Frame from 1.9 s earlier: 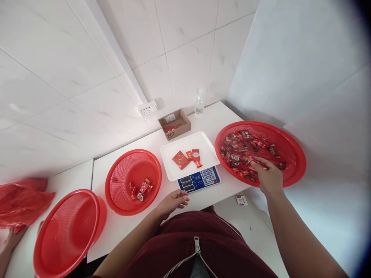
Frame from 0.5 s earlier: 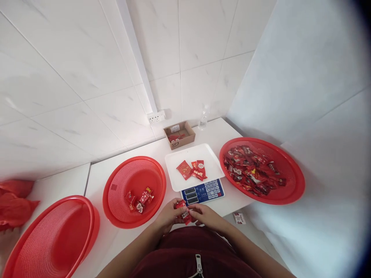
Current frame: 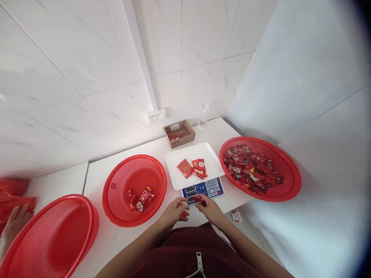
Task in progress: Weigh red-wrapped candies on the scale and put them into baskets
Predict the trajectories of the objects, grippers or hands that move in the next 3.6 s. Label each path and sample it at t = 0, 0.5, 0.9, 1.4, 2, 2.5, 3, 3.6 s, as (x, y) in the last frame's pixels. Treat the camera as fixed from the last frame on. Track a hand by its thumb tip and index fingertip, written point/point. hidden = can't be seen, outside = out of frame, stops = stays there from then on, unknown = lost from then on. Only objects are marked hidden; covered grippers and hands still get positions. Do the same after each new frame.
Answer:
small bunch of red candies: (183, 210) (174, 220) (170, 221) (165, 224) (170, 222) (172, 227) (172, 223) (186, 217)
left hand: (190, 203)/(189, 202) (181, 210)/(180, 209) (177, 211)/(176, 209) (172, 213)/(172, 210) (174, 227)/(174, 206) (178, 232)/(180, 214) (174, 218)/(173, 221) (185, 216)/(181, 218)
right hand: (196, 203)/(193, 200) (195, 179)/(192, 176) (186, 179)/(182, 176) (194, 178)/(192, 175) (176, 218)/(176, 217) (175, 223)/(177, 227) (176, 217)/(178, 221) (177, 224)/(182, 219)

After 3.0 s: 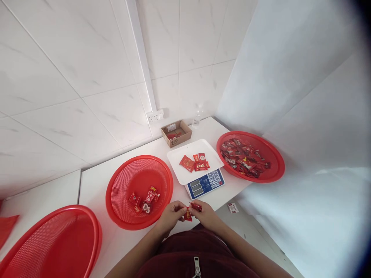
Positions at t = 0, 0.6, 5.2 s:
small bunch of red candies: (187, 214) (199, 206) hidden
left hand: (189, 208)/(187, 212) (198, 205)/(195, 208) unknown
right hand: (190, 208)/(192, 212) (193, 213)/(196, 208) (191, 155)/(187, 153)

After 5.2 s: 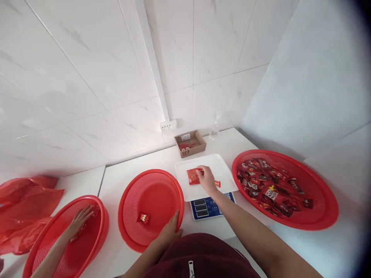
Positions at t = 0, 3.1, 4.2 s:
square red packet with gold print: (193, 176) (147, 197) (147, 197)

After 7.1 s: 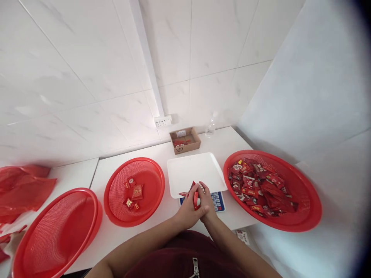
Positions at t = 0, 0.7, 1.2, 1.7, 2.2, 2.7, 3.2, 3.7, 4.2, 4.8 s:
red candy with white label: hidden (193, 190) (200, 171) stops
red candy with gold label: hidden hidden hidden hidden (189, 188) (190, 171) stops
large red and yellow candy packet: (196, 198) (173, 199) (173, 214) (172, 227) (167, 219) (173, 227) (165, 232) (167, 237) (178, 201) (190, 181)
dark red candy: hidden hidden hidden hidden hidden hidden hidden hidden (180, 213) (162, 228)
left hand: (208, 208)/(200, 184) (171, 195)/(172, 188) (168, 235)/(168, 225) (172, 235)/(172, 225) (169, 221)/(169, 209) (170, 226)/(175, 212) (164, 226)/(168, 221) (163, 229)/(167, 214) (155, 210)/(159, 201) (162, 225)/(162, 226)
right hand: (197, 184)/(198, 181) (189, 184)/(195, 176) (196, 205)/(197, 200) unknown

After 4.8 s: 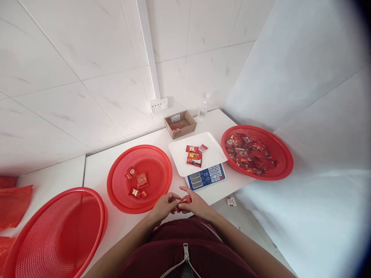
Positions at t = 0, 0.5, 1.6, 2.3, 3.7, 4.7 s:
dark red candy: (184, 201) (196, 199) (218, 150) (209, 152) stops
left hand: (183, 199)/(181, 201) (187, 202)/(184, 197) (195, 198)/(192, 194) (192, 195)/(189, 192) (212, 185)/(206, 183) (211, 187)/(206, 184)
right hand: (177, 205)/(178, 188) (195, 192)/(195, 194) (217, 203)/(218, 206) (214, 161)/(210, 157) (248, 159)/(247, 153) (249, 156)/(247, 155)

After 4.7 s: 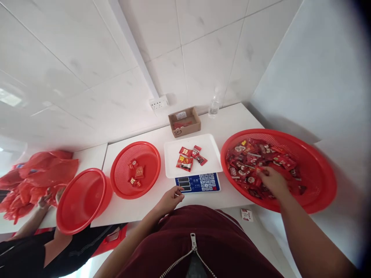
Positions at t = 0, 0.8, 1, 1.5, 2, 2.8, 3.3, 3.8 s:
red plastic basket: (83, 200) (83, 200) (83, 200) (83, 200) (83, 200) (83, 200) (103, 155) (105, 154)
red plastic basket: (136, 170) (136, 170) (136, 170) (136, 170) (136, 170) (139, 173) (119, 202) (119, 202)
small bright red candy: hidden (178, 210) (172, 214) (168, 205) (198, 167) (195, 164) stops
left hand: (185, 196)/(185, 191) (174, 205)/(171, 207) (170, 207)/(168, 213) (165, 207)/(164, 212) (159, 204)/(163, 202) (144, 192)/(145, 183) (110, 176)/(109, 165) (111, 174)/(116, 164)
right hand: (257, 170)/(257, 170) (170, 209)/(170, 197) (165, 210)/(168, 197) (160, 209)/(164, 218) (194, 174)/(194, 173) unknown

